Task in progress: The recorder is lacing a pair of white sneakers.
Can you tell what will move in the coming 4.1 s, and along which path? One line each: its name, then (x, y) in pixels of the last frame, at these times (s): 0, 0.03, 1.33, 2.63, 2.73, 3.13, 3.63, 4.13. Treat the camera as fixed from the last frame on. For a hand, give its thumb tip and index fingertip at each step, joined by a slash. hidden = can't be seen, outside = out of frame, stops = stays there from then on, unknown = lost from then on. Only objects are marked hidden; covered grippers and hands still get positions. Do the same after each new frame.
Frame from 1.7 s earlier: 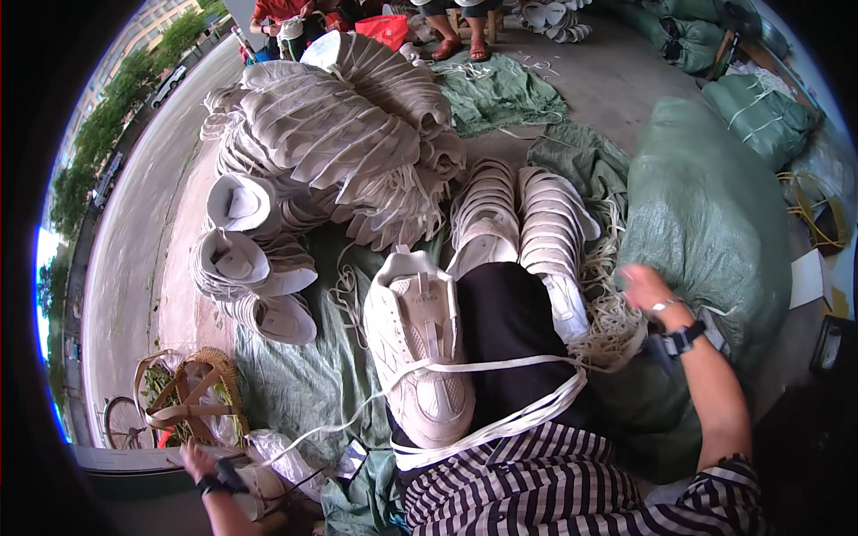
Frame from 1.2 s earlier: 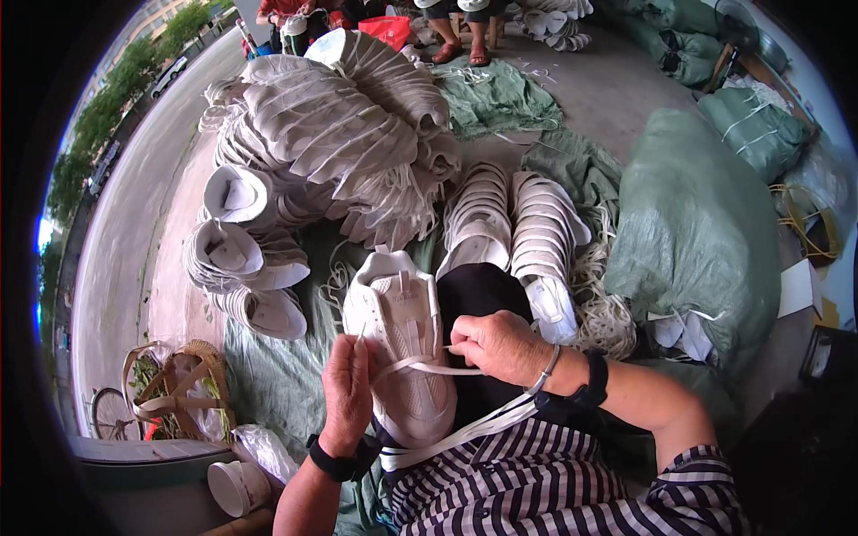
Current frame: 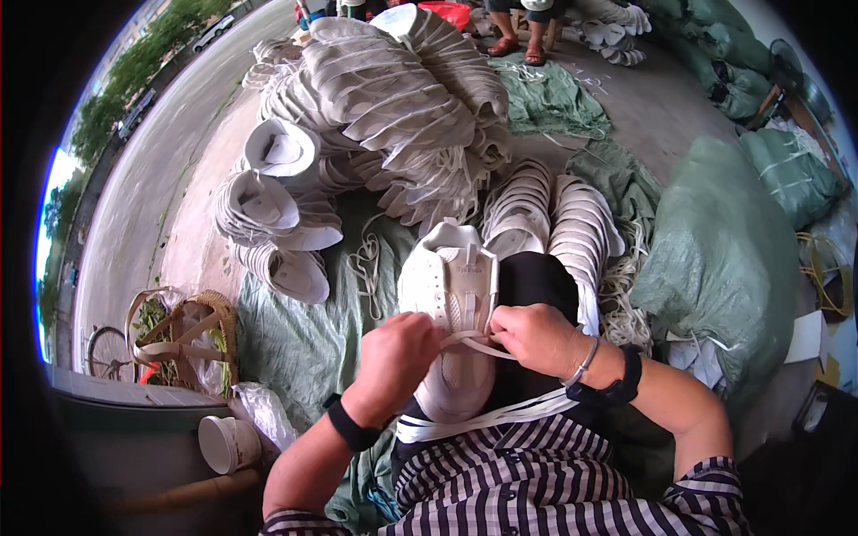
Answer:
white shoelace: (463, 339) (461, 339) (461, 345) (430, 338) (438, 331) (445, 326) (453, 321) (500, 331)
left hand: (436, 332)/(427, 340) (441, 331)/(428, 335) (465, 294)/(457, 300) (421, 272)/(423, 276) (417, 282)/(415, 275) (461, 291)/(459, 288) (196, 302)/(199, 304) (457, 340)/(463, 335)
right hand: (497, 333)/(498, 332) (498, 334)/(498, 332) (496, 331)/(495, 323) (443, 341)/(442, 351) (457, 330)/(450, 332) (442, 329)/(439, 318) (734, 246)/(729, 243) (501, 292)/(499, 306)

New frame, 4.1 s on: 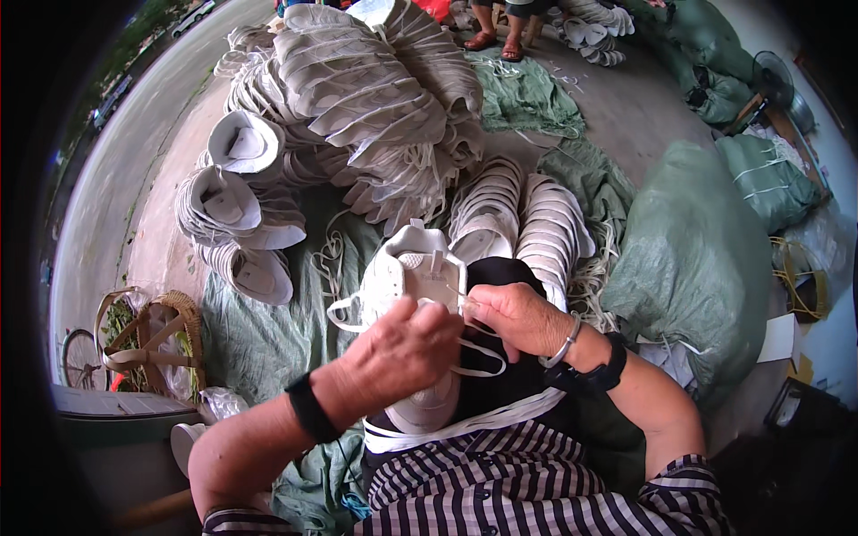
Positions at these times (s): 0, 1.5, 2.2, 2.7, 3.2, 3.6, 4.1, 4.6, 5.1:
white shoelace: (469, 344) (443, 353) (429, 340) (428, 338) (421, 342) (441, 346) (433, 344) (441, 349) (425, 339)
left hand: (425, 355)/(431, 349) (406, 367)/(384, 367) (314, 294)/(310, 305) (224, 272)/(229, 281) (262, 329)/(259, 338) (410, 359)/(411, 342) (403, 327)/(398, 332) (430, 333)/(421, 331) (399, 325)/(396, 320)
right hand: (471, 304)/(469, 318) (523, 369)/(515, 363) (496, 329)/(493, 326) (495, 302)/(483, 319) (531, 330)/(532, 348) (521, 301)/(512, 294) (480, 342)/(484, 342) (466, 354)/(462, 344) (446, 342)/(453, 342)

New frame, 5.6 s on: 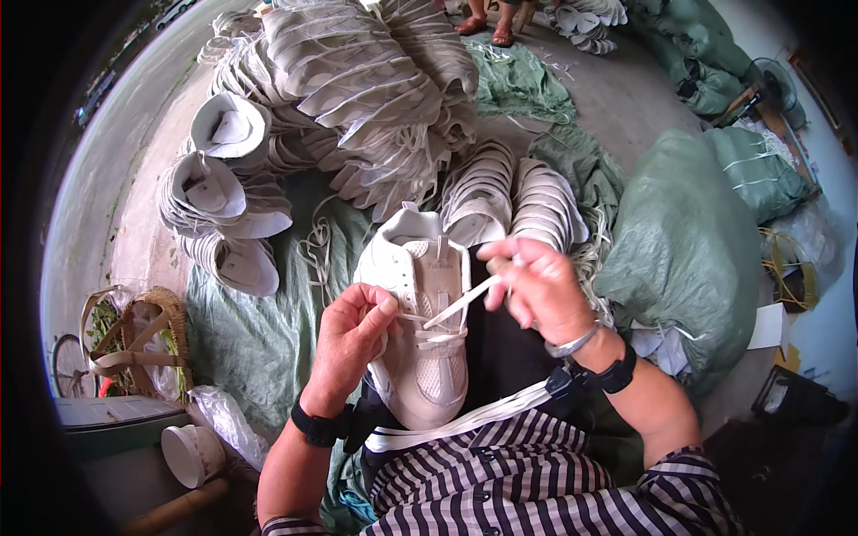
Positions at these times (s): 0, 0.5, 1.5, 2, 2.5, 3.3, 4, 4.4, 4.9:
left hand: (390, 298)/(389, 308) (404, 316)/(401, 316) (367, 308)/(363, 303) (342, 315)/(342, 295) (371, 311)/(377, 298) (385, 331)/(386, 333) (389, 329)/(386, 335) (385, 329)/(384, 336) (391, 327)/(391, 335)
right hand: (500, 260)/(486, 262) (466, 352)/(460, 341) (502, 289)/(495, 299) (557, 283)/(548, 293) (489, 327)/(494, 323) (478, 317)/(484, 322) (470, 319)/(480, 321) (468, 310)/(475, 316) (468, 315)/(480, 328)

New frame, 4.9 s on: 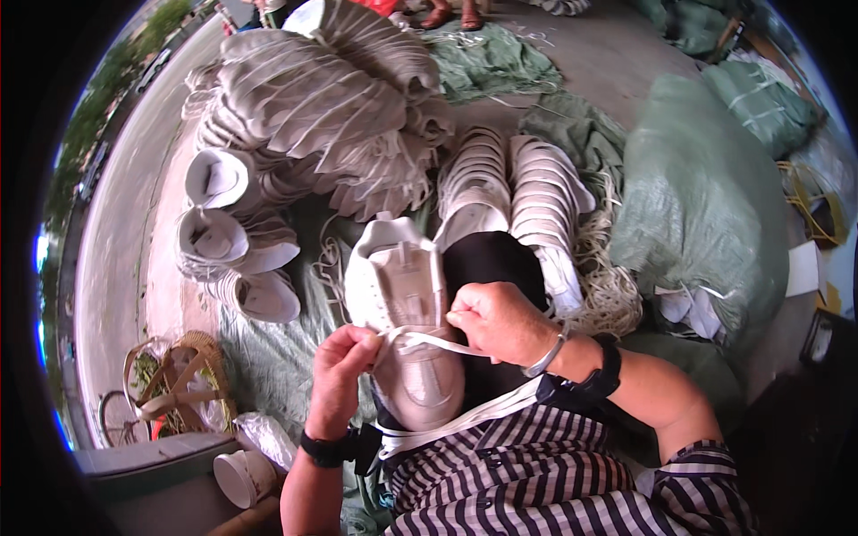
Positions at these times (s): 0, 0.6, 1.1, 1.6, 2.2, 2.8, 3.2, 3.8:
white shoelace: (413, 338) (420, 333) (420, 342) (407, 347) (409, 345) (404, 346) (366, 353) (390, 325)
left hand: (374, 337)/(376, 345) (385, 330)/(376, 328) (385, 341)/(385, 330) (390, 293)/(386, 299) (390, 280)/(382, 280) (377, 273)/(395, 277) (385, 313)/(396, 278) (212, 323)/(221, 305)
right hand: (448, 314)/(463, 325) (467, 310)/(457, 306) (453, 312)/(453, 306) (439, 294)/(440, 295) (444, 313)/(447, 309) (411, 296)/(413, 301) (369, 308)/(379, 343) (691, 155)/(684, 154)

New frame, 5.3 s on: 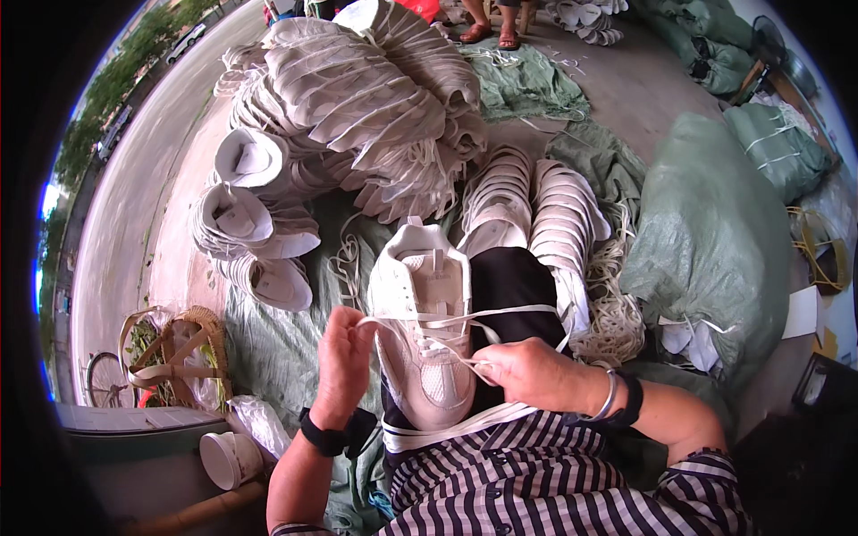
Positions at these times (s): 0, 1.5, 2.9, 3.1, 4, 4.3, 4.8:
white shoelace: (434, 335) (432, 327) (441, 330) (434, 333) (436, 340) (446, 332) (451, 326)
left hand: (373, 322)/(368, 325) (373, 308)/(381, 311) (409, 324)/(403, 325) (400, 317)/(402, 292) (419, 321)/(414, 314) (420, 312)/(420, 301) (415, 312)/(415, 307)
right hand: (477, 365)/(477, 375) (480, 322)/(487, 321) (478, 322)/(476, 313) (477, 312)/(475, 308) (474, 314)/(471, 311) (483, 218)/(475, 230) (500, 260)/(491, 261)

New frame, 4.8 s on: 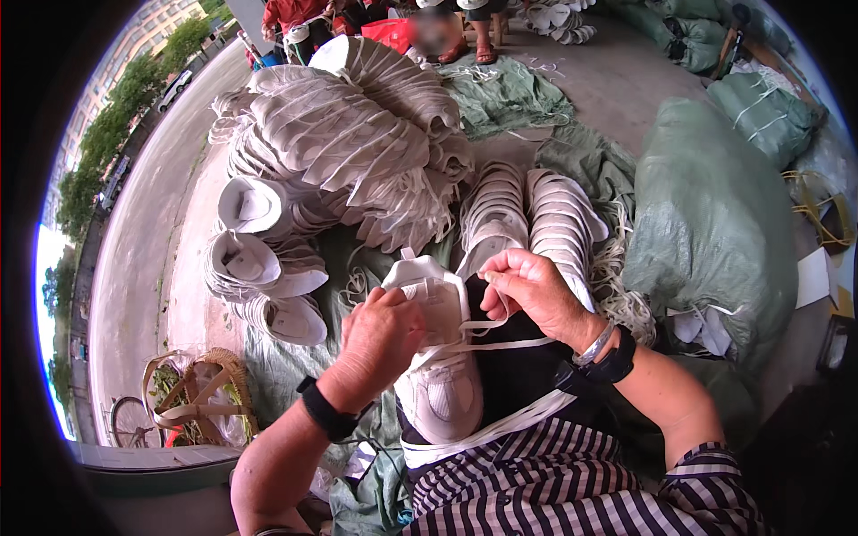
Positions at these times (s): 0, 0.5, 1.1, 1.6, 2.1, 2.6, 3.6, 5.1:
white shoelace: (449, 346) (452, 348) (474, 340) (441, 351) (436, 354) (439, 357) (442, 357) (440, 339)
left hand: (415, 335)/(414, 332) (422, 335)/(420, 331) (444, 350)/(450, 340) (500, 410)/(517, 398) (419, 331)/(414, 325) (430, 335)/(426, 332) (429, 336)/(434, 329) (243, 349)/(243, 340)
right hand: (487, 278)/(480, 280) (489, 283)/(483, 283) (471, 285)/(465, 281) (460, 319)/(458, 317) (446, 322)/(450, 323) (455, 326)/(457, 323) (455, 333)/(464, 328) (687, 223)/(681, 220)

